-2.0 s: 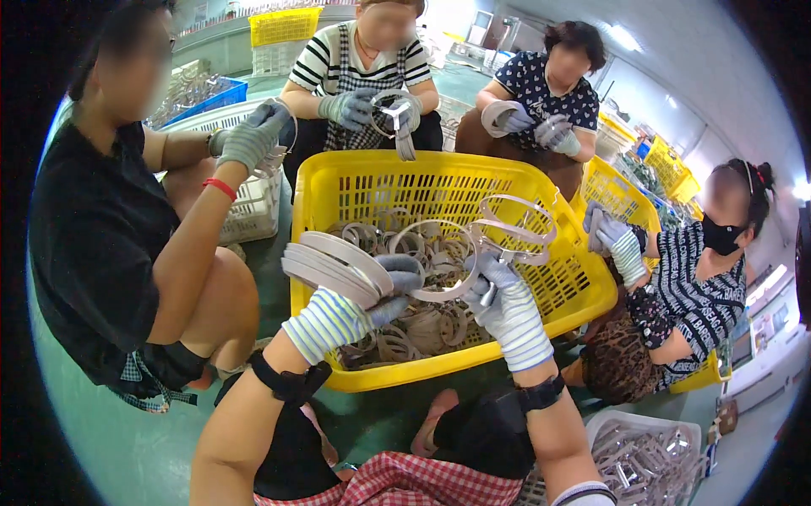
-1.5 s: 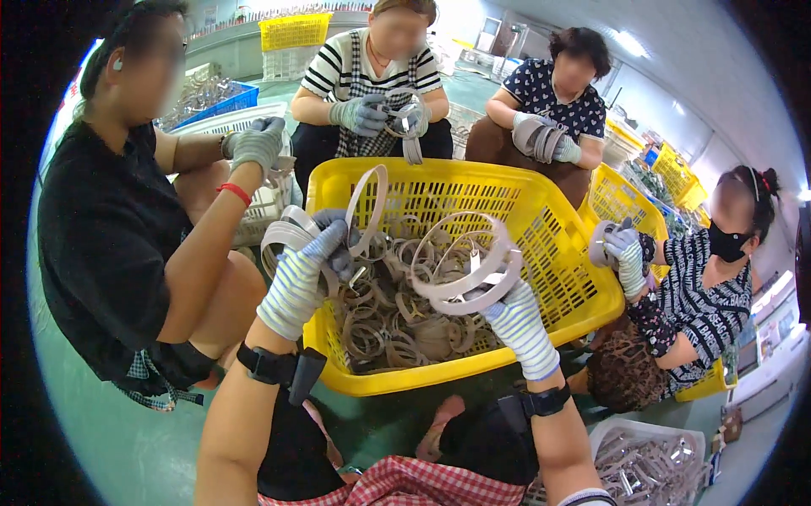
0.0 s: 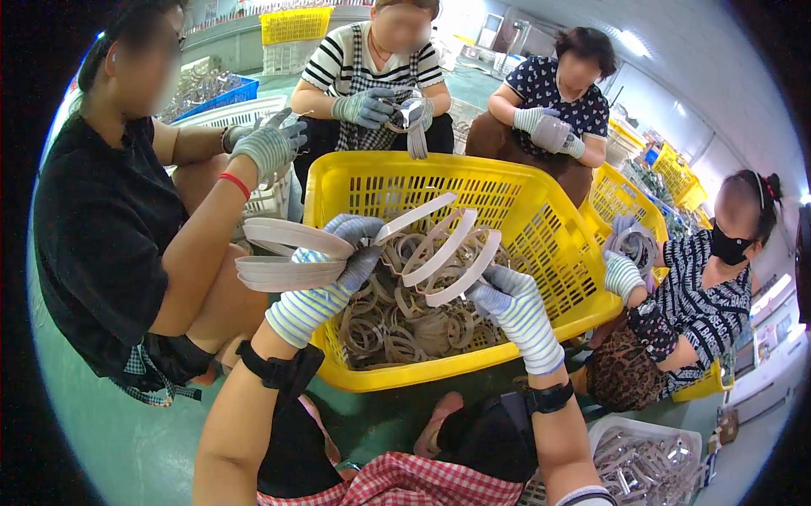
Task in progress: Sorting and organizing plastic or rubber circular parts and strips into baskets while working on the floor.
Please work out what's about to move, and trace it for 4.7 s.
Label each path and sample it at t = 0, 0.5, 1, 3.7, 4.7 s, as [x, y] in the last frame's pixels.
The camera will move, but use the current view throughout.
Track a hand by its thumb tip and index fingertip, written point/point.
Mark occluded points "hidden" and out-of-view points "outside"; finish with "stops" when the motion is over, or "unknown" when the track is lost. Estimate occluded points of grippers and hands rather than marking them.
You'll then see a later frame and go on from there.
stack of beige plastic rings: [294, 256] [303, 248] [309, 250] hidden [325, 260]
three-pronged metal rack with rings: [451, 262] [461, 260] [463, 263] outside hidden
beige plastic ring: [416, 219] [423, 224] [432, 230] hidden hidden
left hand: [377, 254]/[382, 230] [387, 264]/[390, 242] [389, 278]/[401, 251] [372, 261]/[380, 241] [378, 286]/[384, 280]
right hand: [475, 288]/[468, 276] [482, 285]/[473, 274] [485, 290]/[474, 280] outside [428, 269]/[422, 267]

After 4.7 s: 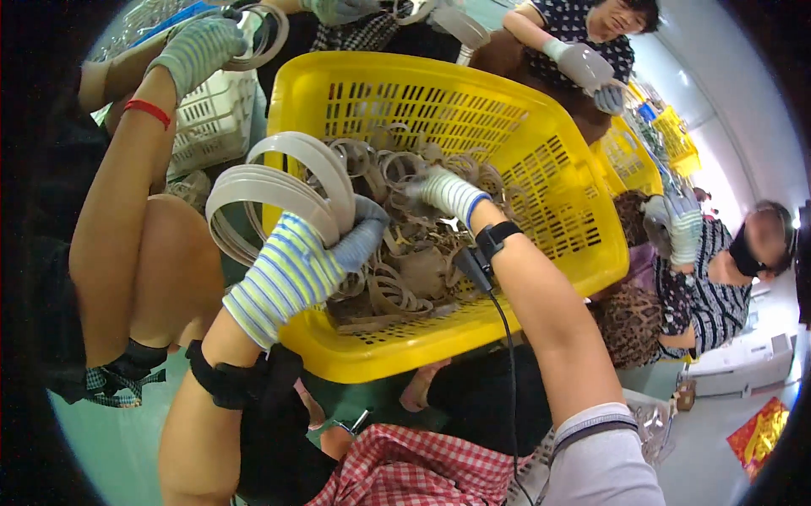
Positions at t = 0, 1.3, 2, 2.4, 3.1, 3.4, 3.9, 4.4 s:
stack of beige plastic rings: [279, 200] [319, 195] [301, 217] [279, 213] [282, 216] [296, 231] [319, 283] [272, 256]
three-pronged metal rack: hidden [440, 257] [460, 192] [458, 196] [473, 225] [462, 213] [507, 187] [509, 212]
beige plastic ring: hidden hidden hidden hidden [371, 150] [365, 160] [410, 186] [331, 149]
left hand: [362, 236]/[369, 224] [374, 243]/[385, 225] [418, 227]/[418, 198] [405, 223]/[375, 163] [338, 175]/[347, 167] [365, 184]/[378, 173] [453, 267]/[463, 224] [382, 201]/[372, 136]
right hand: [405, 195]/[398, 193] [463, 220]/[456, 210] [431, 253]/[416, 229] [478, 234]/[454, 227] [503, 261]/[472, 257] [485, 244]/[473, 232] [514, 208]/[502, 219] [548, 236]/[503, 252]

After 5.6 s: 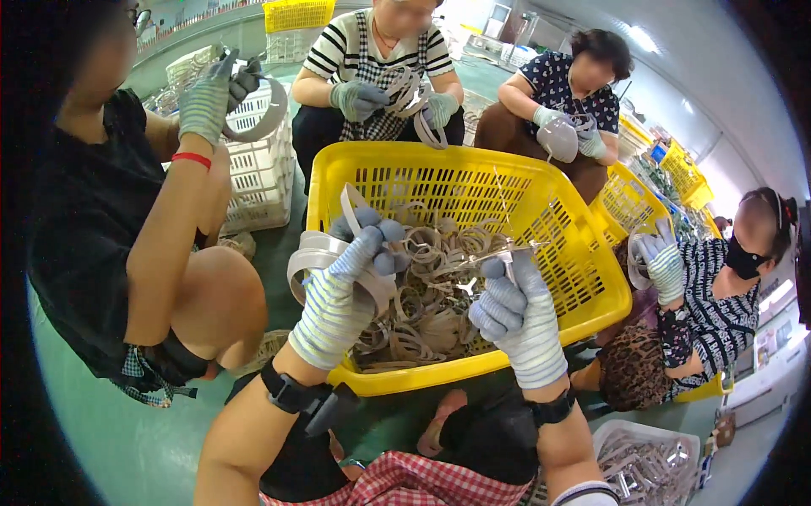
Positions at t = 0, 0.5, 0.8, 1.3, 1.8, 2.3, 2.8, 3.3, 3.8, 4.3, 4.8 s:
stack of beige plastic rings: [332, 268] [302, 242] [311, 237] [286, 248] [281, 267] [272, 263] [287, 301] [265, 295] [307, 303] [319, 323] [318, 326]
three-pronged metal rack: [488, 250] [451, 291] [439, 302] [473, 276] [588, 235] [449, 288] [473, 272] [472, 254] [476, 255] [449, 277] [450, 279]
beige plastic ring: [360, 221] [366, 243] [387, 253] [421, 231] [394, 235] [379, 231] [425, 244] [456, 219] [470, 201] [436, 230] [443, 230]
left hand: [370, 235]/[372, 211] [319, 210]/[347, 237] [361, 241]/[371, 278] [371, 265]/[388, 260] [377, 269]/[391, 259] [333, 230]/[353, 230] [378, 286]/[390, 267] [348, 253]/[364, 211] [399, 288]/[414, 259] [433, 334]/[390, 209] [428, 318]/[398, 227]
right hand: [524, 253]/[487, 277] [482, 301]/[468, 284] [462, 315]/[464, 302] [499, 274]/[494, 273] [578, 252]/[566, 252] [476, 306]/[479, 280] [493, 286]/[494, 280] [492, 275]/[475, 286] [500, 272]/[456, 301] [478, 289]/[441, 323] [477, 287]/[442, 317]

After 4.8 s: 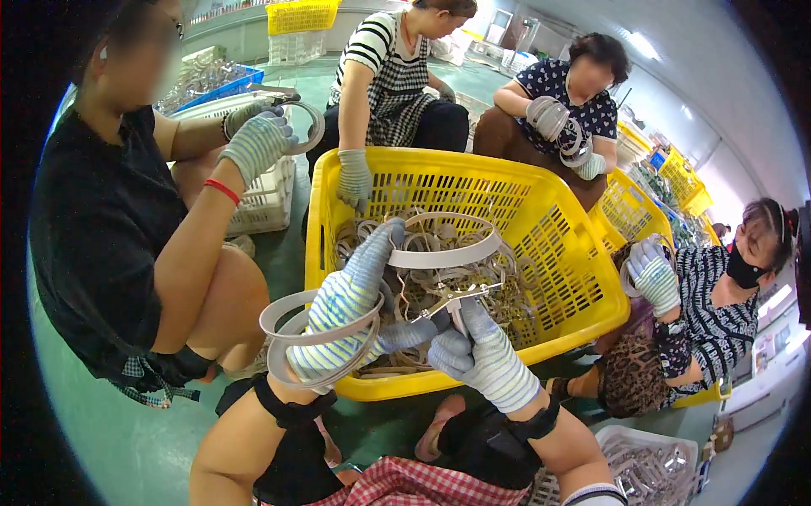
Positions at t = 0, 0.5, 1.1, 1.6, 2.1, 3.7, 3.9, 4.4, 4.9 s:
stack of beige plastic rings: [319, 334] [309, 314] [308, 325] [315, 335] [310, 319] [313, 330] [313, 339] [382, 336] [389, 330]
three-pronged metal rack: [450, 288] [454, 276] [450, 278] [454, 271] [453, 273] [450, 286] [450, 287] [485, 303] [469, 290]
beige plastic ring: [444, 240] [455, 233] [443, 248] [446, 255] [447, 251] [446, 274] [450, 281] [487, 306] [468, 301]
left hand: [428, 327]/[399, 237] [409, 307]/[372, 214] [416, 319]/[395, 240] [416, 312]/[409, 258] [408, 305]/[392, 234] [409, 313]/[402, 270] [404, 312]/[396, 290] [428, 405]/[421, 410] [428, 387]/[440, 376]
right hand: [476, 296]/[441, 326] [475, 293]/[444, 312] [474, 297]/[435, 321] [462, 296]/[438, 303] [487, 295]/[441, 317] [479, 304]/[433, 328] [476, 305]/[429, 330] [450, 323]/[440, 297] [434, 350]/[423, 311]

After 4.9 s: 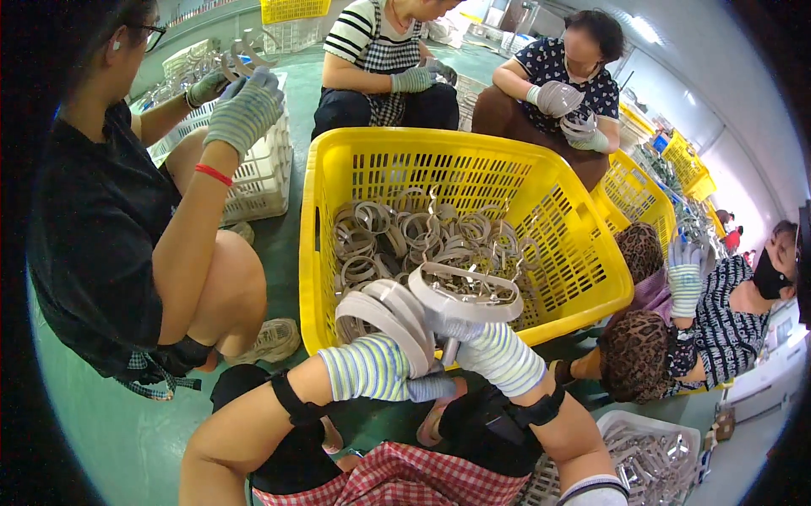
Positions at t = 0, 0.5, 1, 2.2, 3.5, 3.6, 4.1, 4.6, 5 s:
stack of beige plastic rings: [383, 324] [317, 304] [275, 273] [304, 344] [298, 373] [296, 363] [294, 348] [325, 331] [391, 368]
three-pronged metal rack: [466, 281] [515, 255] [497, 273] [477, 280] [462, 296] [464, 287] [473, 275] [514, 274] [471, 332]
beige plastic ring: [465, 293] [522, 251] [499, 276] [485, 278] [468, 298] [469, 289] [476, 278] [512, 276] [462, 348]
beige plastic ring: hidden [443, 261] [382, 218] [436, 253] [454, 266] [453, 257] [460, 246] [529, 239] [472, 312]
left hand: [424, 384]/[437, 371] [407, 271]/[426, 247] [357, 229]/[371, 229] [404, 323]/[420, 263] [396, 311]/[401, 289] [393, 306]/[397, 280] [385, 289]/[383, 261] [428, 367]/[437, 358] [444, 440]/[449, 430]
right hand: [430, 347]/[417, 304] [494, 253]/[485, 250] [476, 288]/[472, 270] [487, 302]/[490, 278] [504, 310]/[472, 337] [509, 298]/[458, 331] [478, 298]/[466, 307] [490, 306]/[466, 311] [433, 368]/[414, 338]

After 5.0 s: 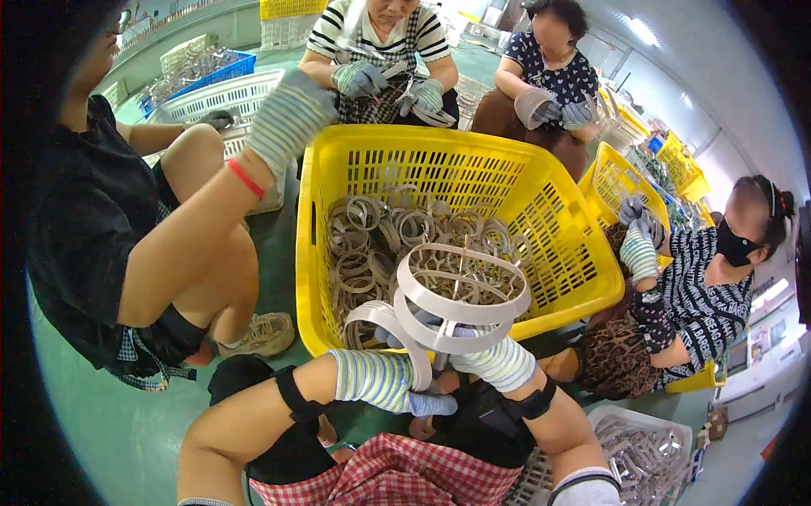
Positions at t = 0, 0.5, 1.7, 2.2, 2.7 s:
stack of beige plastic rings: [387, 338] [369, 307] [258, 259] [260, 267] [268, 273]
three-pronged metal rack: [461, 304] [487, 265] [436, 262] [444, 255] [449, 254]
beige plastic ring: [454, 319] [485, 269] [447, 266] [454, 257] [459, 257]
beige plastic ring: [463, 285] [498, 237] [413, 250] [422, 243] [426, 242]
beige plastic ring: hidden [409, 299] [383, 214] [393, 212] [401, 216]
left hand: [437, 407]/[442, 400] [441, 353]/[431, 338] [345, 221]/[362, 222] [358, 230]/[372, 219] [364, 240]/[380, 228]
right hand: [426, 338]/[408, 309] [446, 283]/[433, 266] [453, 286]/[455, 269] [462, 277]/[464, 264] [468, 277]/[468, 264]

